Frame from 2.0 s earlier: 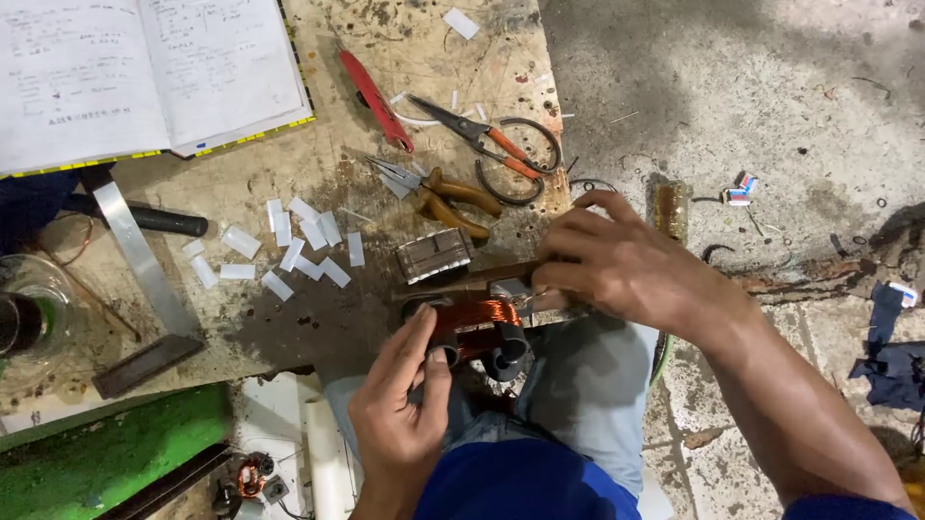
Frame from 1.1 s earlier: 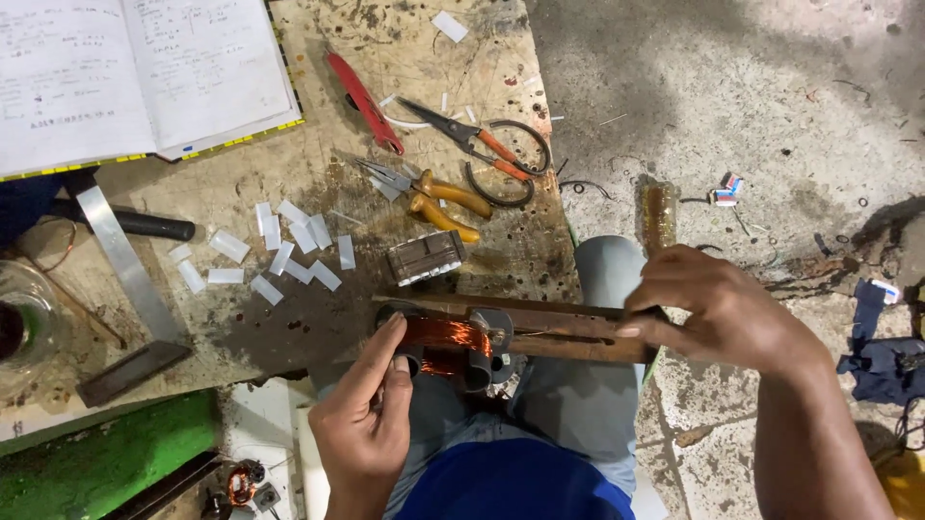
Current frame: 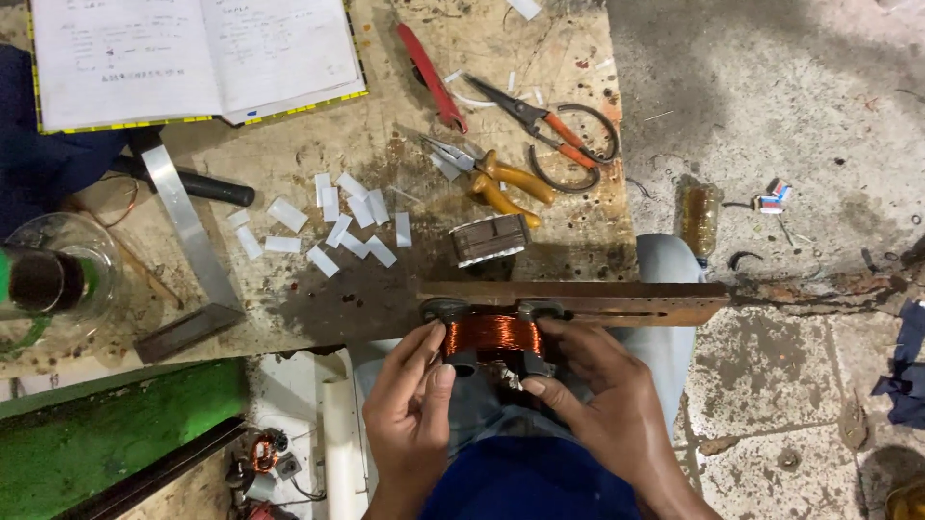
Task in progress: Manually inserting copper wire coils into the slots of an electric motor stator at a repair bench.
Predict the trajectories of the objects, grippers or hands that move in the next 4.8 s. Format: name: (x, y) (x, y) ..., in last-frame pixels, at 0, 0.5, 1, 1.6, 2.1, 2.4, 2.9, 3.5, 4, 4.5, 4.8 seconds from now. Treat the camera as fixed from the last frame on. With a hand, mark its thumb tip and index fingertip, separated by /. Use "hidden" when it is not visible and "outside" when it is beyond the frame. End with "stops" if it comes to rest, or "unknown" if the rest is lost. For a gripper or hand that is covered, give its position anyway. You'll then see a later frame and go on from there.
wooden coil winding jig with two pegs: (567, 303) (565, 305) (567, 298) (567, 298) (567, 298) (567, 298) (568, 294) (587, 302) (611, 330) (241, 54) (246, 103)
copper wire coil: (491, 337) (491, 343) (494, 353) (495, 336) (496, 356) (497, 350) (466, 341) (467, 350) (675, 473) (700, 392) (725, 372)
left hand: (444, 368)/(439, 330) (450, 370)/(440, 338) (453, 366)/(447, 346) (477, 351)/(442, 323) (474, 369)/(448, 349) (472, 359)/(444, 322) (459, 355)/(470, 313) (498, 444)/(479, 315) (468, 382)/(490, 343) (204, 161)/(181, 156) (254, 200)/(193, 179)
right hand: (530, 383)/(543, 324) (532, 391)/(546, 336) (531, 380)/(547, 351) (527, 362)/(544, 327) (531, 369)/(545, 349) (534, 360)/(550, 349) (491, 384)/(489, 335) (499, 383)/(496, 351) (661, 487)/(645, 460) (681, 430)/(656, 456) (727, 423)/(689, 446)

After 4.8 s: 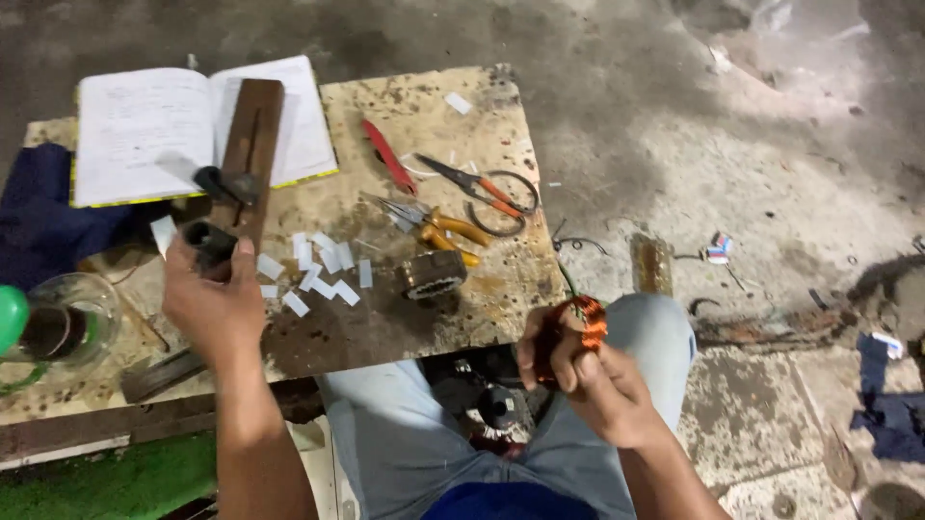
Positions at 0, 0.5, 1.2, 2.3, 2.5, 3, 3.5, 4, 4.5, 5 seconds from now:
copper wire coil: (578, 326) (474, 362) (472, 368) (524, 295) (497, 296) (488, 291) (537, 278) (500, 301) (478, 298) (627, 254)
yellow-handled pliers: (431, 225) (431, 225) (431, 225) (431, 225) (431, 225) (431, 225) (431, 225) (424, 204) stops
left hand: (242, 244)/(196, 229) (497, 374)/(494, 372) (464, 373)/(468, 376) (448, 282)/(432, 241) (449, 286)/(432, 244) (443, 296)/(433, 273) (431, 259)/(453, 231) (438, 215)/(437, 205) (427, 247)/(433, 261) (581, 263)/(591, 254)
right hand: (579, 361)/(565, 391) (495, 366)/(495, 325) (482, 395)/(498, 381) (522, 325)/(514, 328) (495, 329)/(510, 325) (493, 316)/(497, 310) (533, 305)/(539, 312) (502, 331)/(519, 326) (477, 321)/(496, 320) (616, 292)/(585, 306)

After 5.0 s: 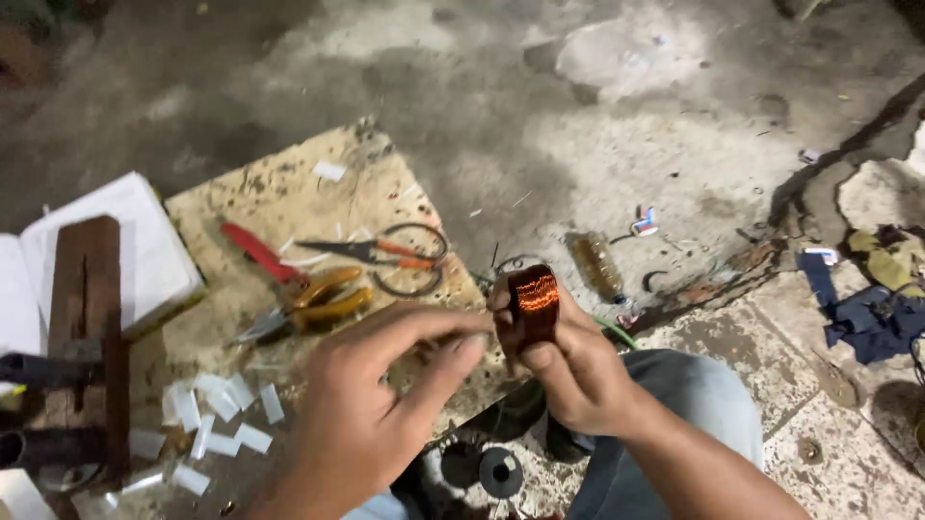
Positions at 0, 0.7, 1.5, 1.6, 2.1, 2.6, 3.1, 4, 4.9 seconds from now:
copper wire coil: (535, 300) (713, 256) (519, 332) (513, 342) (510, 342) (450, 364) (410, 405) (429, 393) (418, 417)
motor stator with white slot liners: hidden hidden (364, 423) (364, 423) (364, 423) (364, 423) (347, 408) (335, 431) (336, 446)
left hand: (474, 347)/(488, 323) (759, 290)/(735, 246) (508, 336)/(511, 246) (528, 361)/(551, 281) (561, 365)/(556, 347) (363, 357)/(356, 303) (335, 428)/(313, 385) (332, 478)/(320, 426) (356, 486)/(300, 435)
right hand: (536, 359)/(514, 375) (664, 279)/(683, 256) (544, 373)/(524, 406) (540, 396)/(527, 426) (556, 408)/(533, 427) (471, 414)/(448, 390) (432, 439)/(450, 428) (450, 434)/(444, 404) (448, 450)/(447, 429)

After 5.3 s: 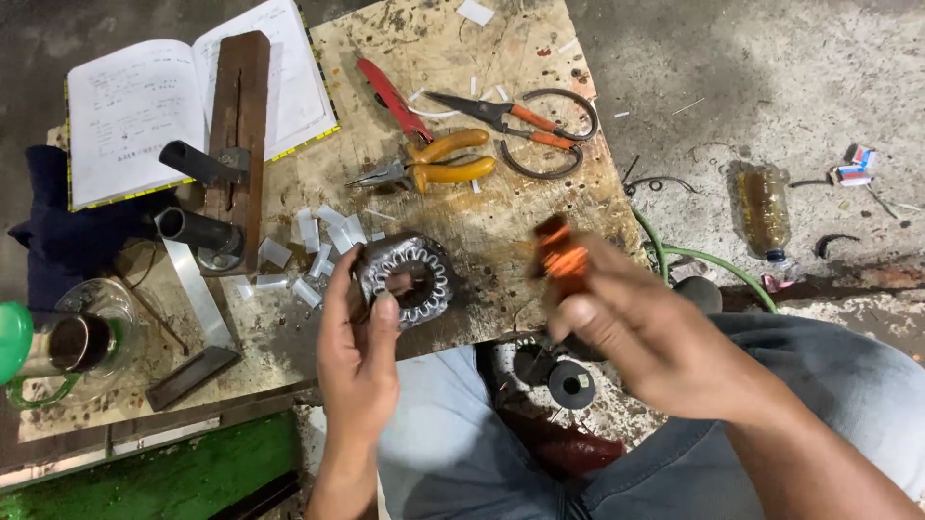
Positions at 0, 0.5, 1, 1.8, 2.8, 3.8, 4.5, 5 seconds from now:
copper wire coil: (562, 260) (525, 277) (491, 314) (505, 303) (494, 288) (496, 323) (564, 253) (561, 256)
motor stator with white slot liners: (406, 282) (413, 290) (441, 287) (444, 289) (492, 248) (492, 248) (492, 248) (459, 242)
left hand: (387, 305)/(357, 252) (412, 322)/(374, 273) (418, 325)/(411, 272) (432, 307)/(437, 298) (494, 296)/(498, 290) (472, 330)/(482, 351) (444, 279)/(420, 225) (439, 265)/(433, 224)
right hand: (572, 314)/(556, 346) (531, 336)/(538, 336) (518, 351)/(519, 333) (512, 344)/(536, 325) (525, 315)/(527, 302) (514, 352)/(525, 331) (581, 283)/(599, 294) (581, 293)/(587, 275)

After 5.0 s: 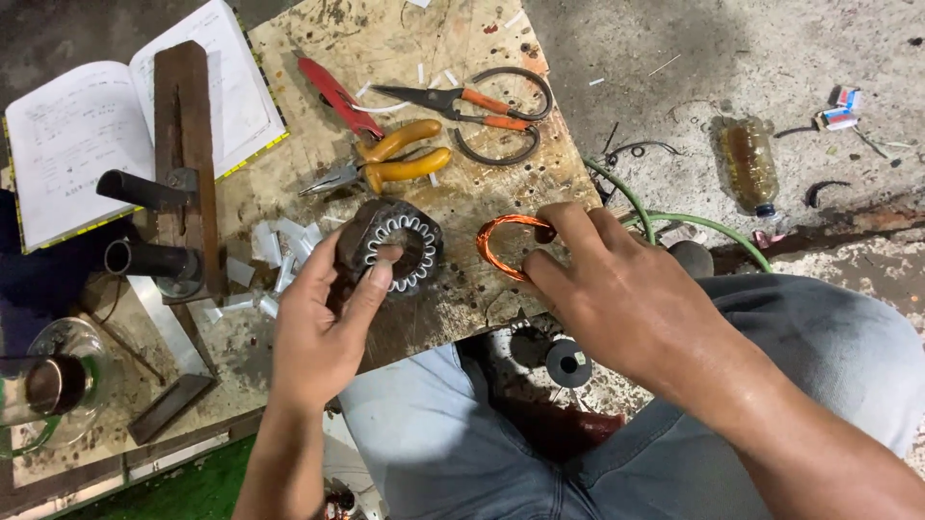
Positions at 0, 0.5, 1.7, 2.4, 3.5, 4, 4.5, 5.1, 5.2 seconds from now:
copper wire coil: (515, 246) (515, 245) (435, 349) (383, 372) (384, 369) (383, 390) (382, 389) (459, 297) (471, 284)
motor stator with white slot liners: (393, 248) (389, 248) (389, 243) (380, 245) (379, 245) (385, 242) (389, 240) (395, 257) (405, 264)
left hand: (385, 272)/(378, 227) (380, 271)/(377, 228) (376, 267)/(379, 230) (367, 266)/(374, 229) (369, 265)/(368, 225) (358, 263)/(367, 220) (353, 268)/(366, 217) (398, 311)/(366, 243) (416, 316)/(381, 247)
right hand: (539, 282)/(544, 263) (531, 283)/(549, 266) (454, 372)/(452, 340) (404, 372)/(431, 371) (408, 370)/(428, 372) (401, 394)/(424, 390) (402, 391)/(425, 390) (497, 329)/(498, 310) (501, 305)/(507, 299)

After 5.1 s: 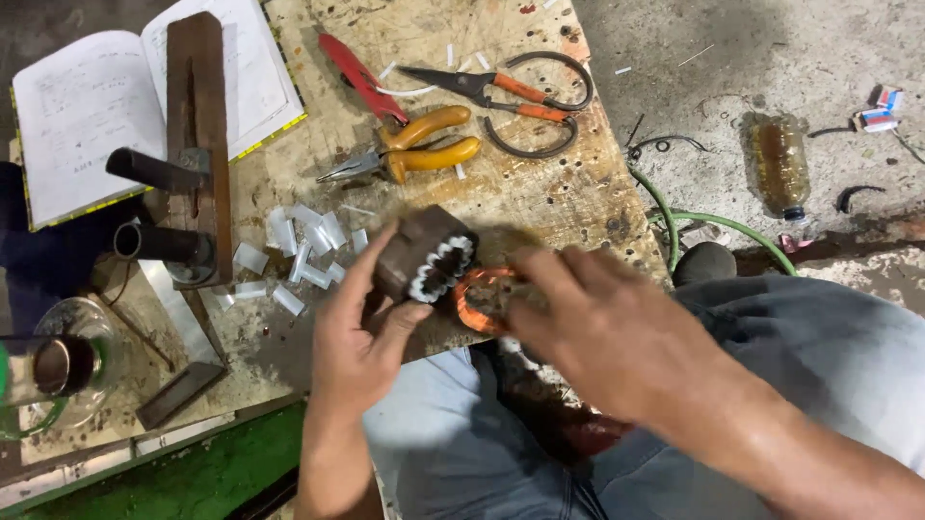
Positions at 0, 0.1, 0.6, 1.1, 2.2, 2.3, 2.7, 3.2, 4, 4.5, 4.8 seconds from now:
copper wire coil: (487, 298) (500, 285) (492, 295) (511, 283) (478, 287) (478, 288) (475, 286) (473, 282) (468, 280) (475, 272) (490, 271)
left hand: (424, 311)/(391, 236) (442, 316)/(406, 241) (404, 312)/(384, 243) (417, 293)/(395, 245) (369, 268)/(399, 251) (383, 264)/(399, 246) (435, 274)/(446, 250) (436, 281)/(444, 243) (420, 274)/(430, 221) (421, 275)/(426, 234) (416, 273)/(413, 257)
right hand: (526, 333)/(528, 313) (532, 309)/(538, 302) (510, 323)/(531, 317) (525, 316)/(541, 302) (524, 315)/(525, 319) (524, 314)/(522, 322) (508, 316)/(507, 299) (508, 310)/(506, 298) (483, 305)/(487, 287) (494, 294)/(496, 297) (486, 303)/(488, 279)

